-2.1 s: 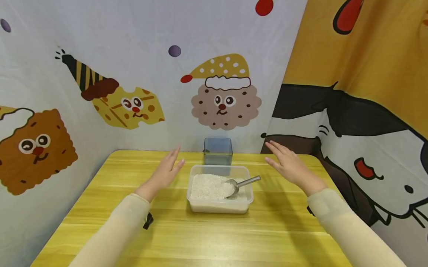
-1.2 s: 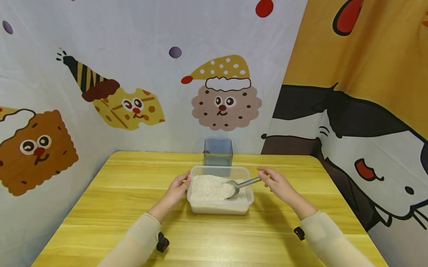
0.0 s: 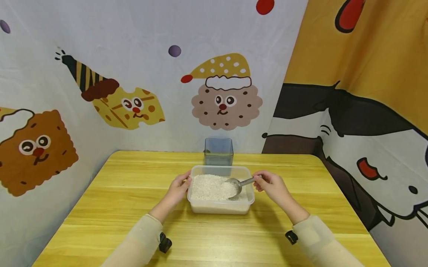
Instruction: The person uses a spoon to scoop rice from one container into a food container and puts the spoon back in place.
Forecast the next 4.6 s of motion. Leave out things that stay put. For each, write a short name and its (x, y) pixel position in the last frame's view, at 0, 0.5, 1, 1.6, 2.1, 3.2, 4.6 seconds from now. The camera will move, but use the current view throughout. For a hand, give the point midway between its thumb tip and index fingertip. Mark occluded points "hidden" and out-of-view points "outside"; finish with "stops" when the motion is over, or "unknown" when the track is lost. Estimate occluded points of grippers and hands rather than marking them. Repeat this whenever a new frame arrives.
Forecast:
metal scoop: (239, 185) (240, 185) (239, 184) (239, 181) (240, 178) (242, 162) (242, 147)
right hand: (255, 177) (259, 176) (258, 177) (262, 176) (264, 176) (267, 162) (265, 144)

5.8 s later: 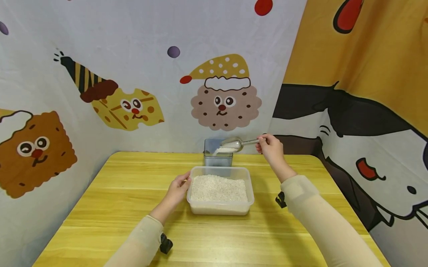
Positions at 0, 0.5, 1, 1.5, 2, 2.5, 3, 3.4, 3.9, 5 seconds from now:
metal scoop: (239, 144) (238, 143) (239, 145) (242, 155) (243, 171) (245, 180) (246, 187) (245, 188) (240, 189) (237, 185)
right hand: (260, 138) (254, 138) (262, 143) (267, 153) (265, 166) (257, 179) (256, 179) (260, 178) stops

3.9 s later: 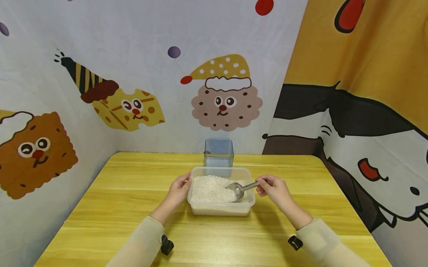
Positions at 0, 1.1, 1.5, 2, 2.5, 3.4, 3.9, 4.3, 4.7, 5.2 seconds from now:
metal scoop: (241, 190) (238, 186) (239, 183) (239, 180) (242, 178) (244, 153) (244, 148) (243, 147) stops
right hand: (259, 180) (261, 181) (263, 180) (264, 179) (266, 178) (269, 155) (268, 148) (267, 145) (267, 141) (263, 137)

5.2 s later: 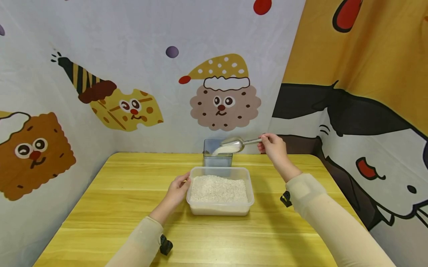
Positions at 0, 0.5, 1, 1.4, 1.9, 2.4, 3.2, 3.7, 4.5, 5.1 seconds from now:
metal scoop: (241, 144) (239, 142) (239, 143) (242, 150) (239, 165) (232, 172) (233, 182) (241, 179) (239, 186) (235, 186)
right hand: (262, 137) (256, 136) (258, 138) (267, 148) (263, 160) (250, 172) (249, 178) (255, 175) (257, 178) (256, 179)

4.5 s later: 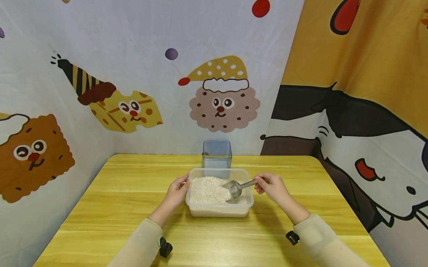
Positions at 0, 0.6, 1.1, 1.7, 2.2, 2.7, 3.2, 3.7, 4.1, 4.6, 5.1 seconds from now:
metal scoop: (239, 188) (234, 187) (234, 183) (237, 181) (240, 174) (241, 160) (241, 148) stops
right hand: (256, 179) (255, 180) (257, 180) (261, 180) (264, 174) (264, 160) (265, 148) (266, 146) (267, 145) (266, 142) (264, 138)

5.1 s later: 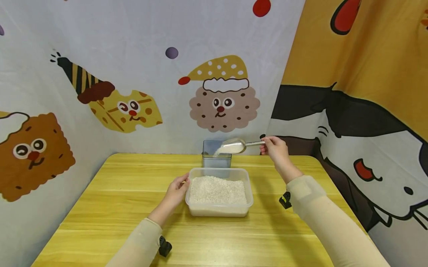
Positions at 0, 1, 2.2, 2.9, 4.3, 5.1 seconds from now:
metal scoop: (242, 145) (237, 146) (237, 166) (242, 180) (241, 192) (236, 193)
right hand: (265, 139) (252, 140) (262, 161) (256, 175) (258, 182) (255, 184)

